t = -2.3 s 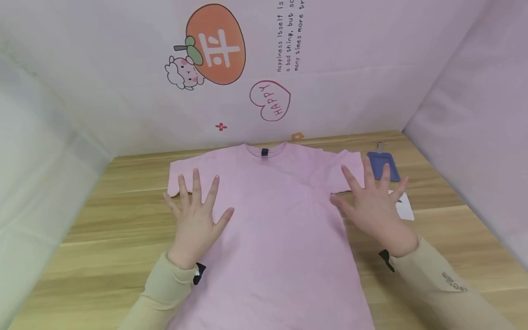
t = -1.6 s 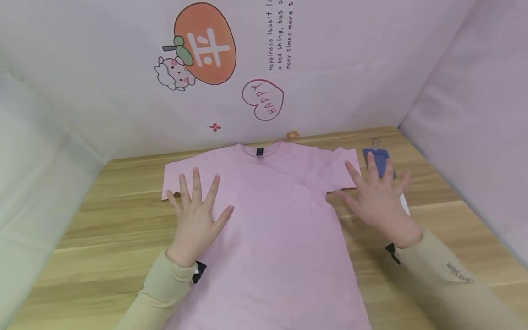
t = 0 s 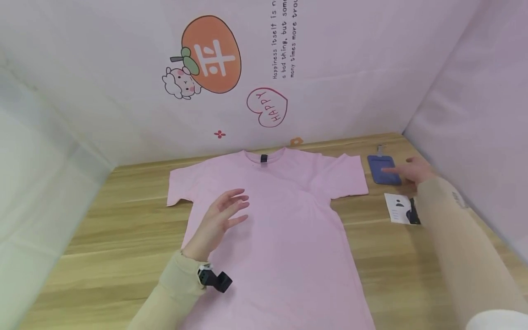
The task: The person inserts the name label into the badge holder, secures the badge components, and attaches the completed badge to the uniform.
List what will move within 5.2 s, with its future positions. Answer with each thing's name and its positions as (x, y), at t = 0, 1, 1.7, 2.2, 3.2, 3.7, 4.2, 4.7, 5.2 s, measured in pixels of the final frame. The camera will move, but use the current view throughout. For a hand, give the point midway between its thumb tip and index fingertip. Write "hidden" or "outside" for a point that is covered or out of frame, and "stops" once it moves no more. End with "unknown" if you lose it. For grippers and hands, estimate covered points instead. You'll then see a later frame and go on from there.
blue badge holder frame with clear window: (384, 170) (382, 169) (379, 166) (370, 161) (328, 175) (306, 194) (291, 203) (282, 207) (277, 211)
metal badge clip with clear strap: (380, 149) (378, 150) (374, 148) (358, 144) (311, 149) (287, 165) (273, 173) (266, 177) (273, 178)
left hand: (248, 197) (264, 192) (266, 192) (271, 191) (269, 189) (273, 189) (279, 193) (277, 195) (272, 197)
right hand: (401, 164) (393, 170) (394, 165) (383, 163) (342, 175) (323, 191) (308, 200) (298, 205) (310, 192)

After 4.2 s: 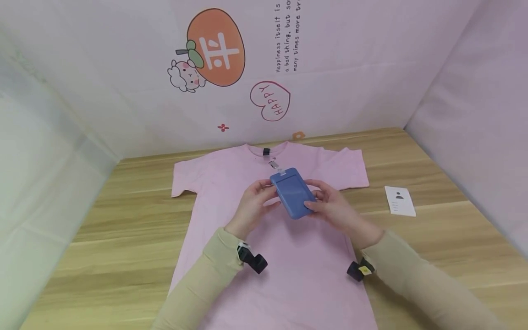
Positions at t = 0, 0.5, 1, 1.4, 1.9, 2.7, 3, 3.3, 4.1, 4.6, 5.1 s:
blue badge holder frame with clear window: (293, 193) (285, 197) (280, 202) (275, 207) (275, 215) (280, 222) (281, 224) (282, 226) (270, 202) (270, 195) (273, 198)
metal badge clip with clear strap: (276, 165) (269, 169) (276, 170) (280, 173) (295, 181) (302, 194) (304, 197) (303, 198) (306, 192) (305, 193) (301, 198)
left hand: (281, 185) (279, 187) (275, 189) (273, 192) (276, 197) (284, 203) (285, 205) (285, 206) (266, 186) (250, 178) (270, 192)
right hand: (310, 192) (300, 197) (312, 184) (322, 174) (318, 173) (308, 190) (309, 193) (308, 193) (313, 194) (311, 198) (305, 204)

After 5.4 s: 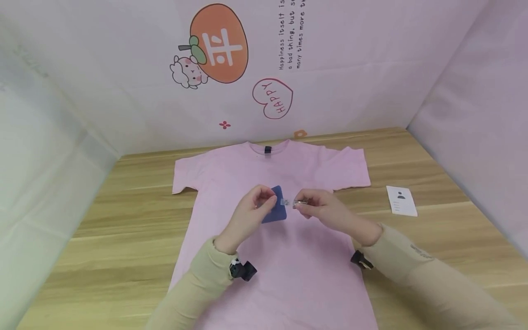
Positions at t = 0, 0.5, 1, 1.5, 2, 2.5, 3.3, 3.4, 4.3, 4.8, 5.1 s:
blue badge holder frame with clear window: (275, 204) (273, 209) (268, 207) (269, 205) (271, 205) (270, 210) (273, 207) (272, 206) (277, 215) (278, 225) (280, 222)
blue badge holder back plate: (275, 204) (273, 209) (268, 207) (269, 205) (271, 205) (270, 210) (272, 207) (271, 206) (277, 215) (278, 225) (280, 222)
metal badge clip with clear strap: (297, 203) (292, 205) (285, 205) (280, 206) (277, 207) (280, 213) (283, 207) (283, 206) (280, 207) (284, 211) (290, 203)
left hand: (281, 198) (284, 202) (279, 204) (278, 205) (278, 200) (279, 206) (278, 205) (277, 204) (278, 207) (279, 219) (280, 216)
right hand: (301, 208) (295, 211) (288, 209) (283, 210) (284, 210) (288, 218) (294, 209) (294, 209) (290, 211) (294, 210) (296, 202)

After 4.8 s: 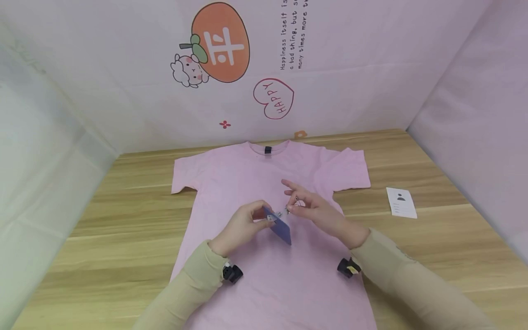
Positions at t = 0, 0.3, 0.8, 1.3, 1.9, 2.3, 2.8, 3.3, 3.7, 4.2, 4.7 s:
blue badge holder frame with clear window: (278, 225) (280, 222) (281, 222) (283, 226) (272, 226) stops
blue badge holder back plate: (278, 225) (280, 222) (281, 222) (283, 226) (272, 226) stops
metal badge clip with clear strap: (285, 212) (291, 204) (299, 197) (300, 198) (313, 201) (312, 215) (311, 219) stops
left hand: (279, 219) (281, 217) (281, 215) (285, 217) (274, 217) (271, 211) stops
right hand: (295, 211) (297, 203) (302, 196) (304, 197) (317, 192) (314, 206) (311, 213) (310, 214) (311, 213) (312, 202) (314, 185)

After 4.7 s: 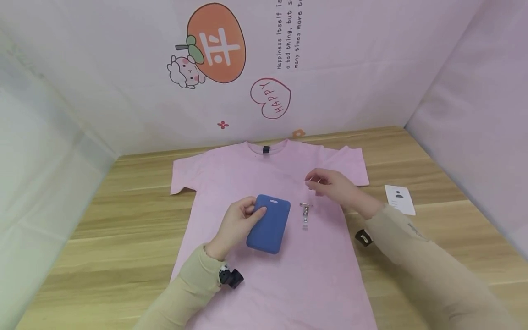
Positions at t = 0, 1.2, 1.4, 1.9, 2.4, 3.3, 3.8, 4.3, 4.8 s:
blue badge holder frame with clear window: (268, 224) (275, 230) (274, 231) (274, 233) (274, 231) (275, 229) (277, 227) (274, 234) (273, 236)
blue badge holder back plate: (268, 224) (275, 230) (274, 231) (275, 231) (276, 227) (278, 223) (281, 221) (285, 214) (289, 210)
left hand: (272, 209) (281, 215) (281, 216) (282, 217) (282, 214) (280, 216) (281, 219) (279, 222) (280, 224)
right hand: (312, 184) (298, 210) (298, 212) (299, 214) (300, 212) (303, 211) (306, 207) (310, 202) (314, 198)

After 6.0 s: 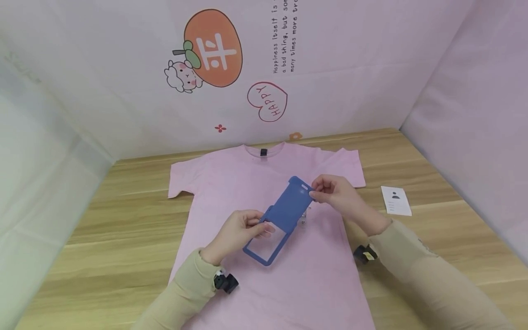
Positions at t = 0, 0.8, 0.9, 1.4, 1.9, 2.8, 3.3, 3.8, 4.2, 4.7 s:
blue badge holder frame with clear window: (269, 237) (258, 233) stops
blue badge holder back plate: (291, 204) (303, 181) (301, 183) (294, 187) stops
left hand: (275, 226) (263, 221) stops
right hand: (317, 192) (326, 173) (324, 174) (313, 176) (312, 179) (315, 180) (320, 178) (337, 178) (362, 179) (389, 180)

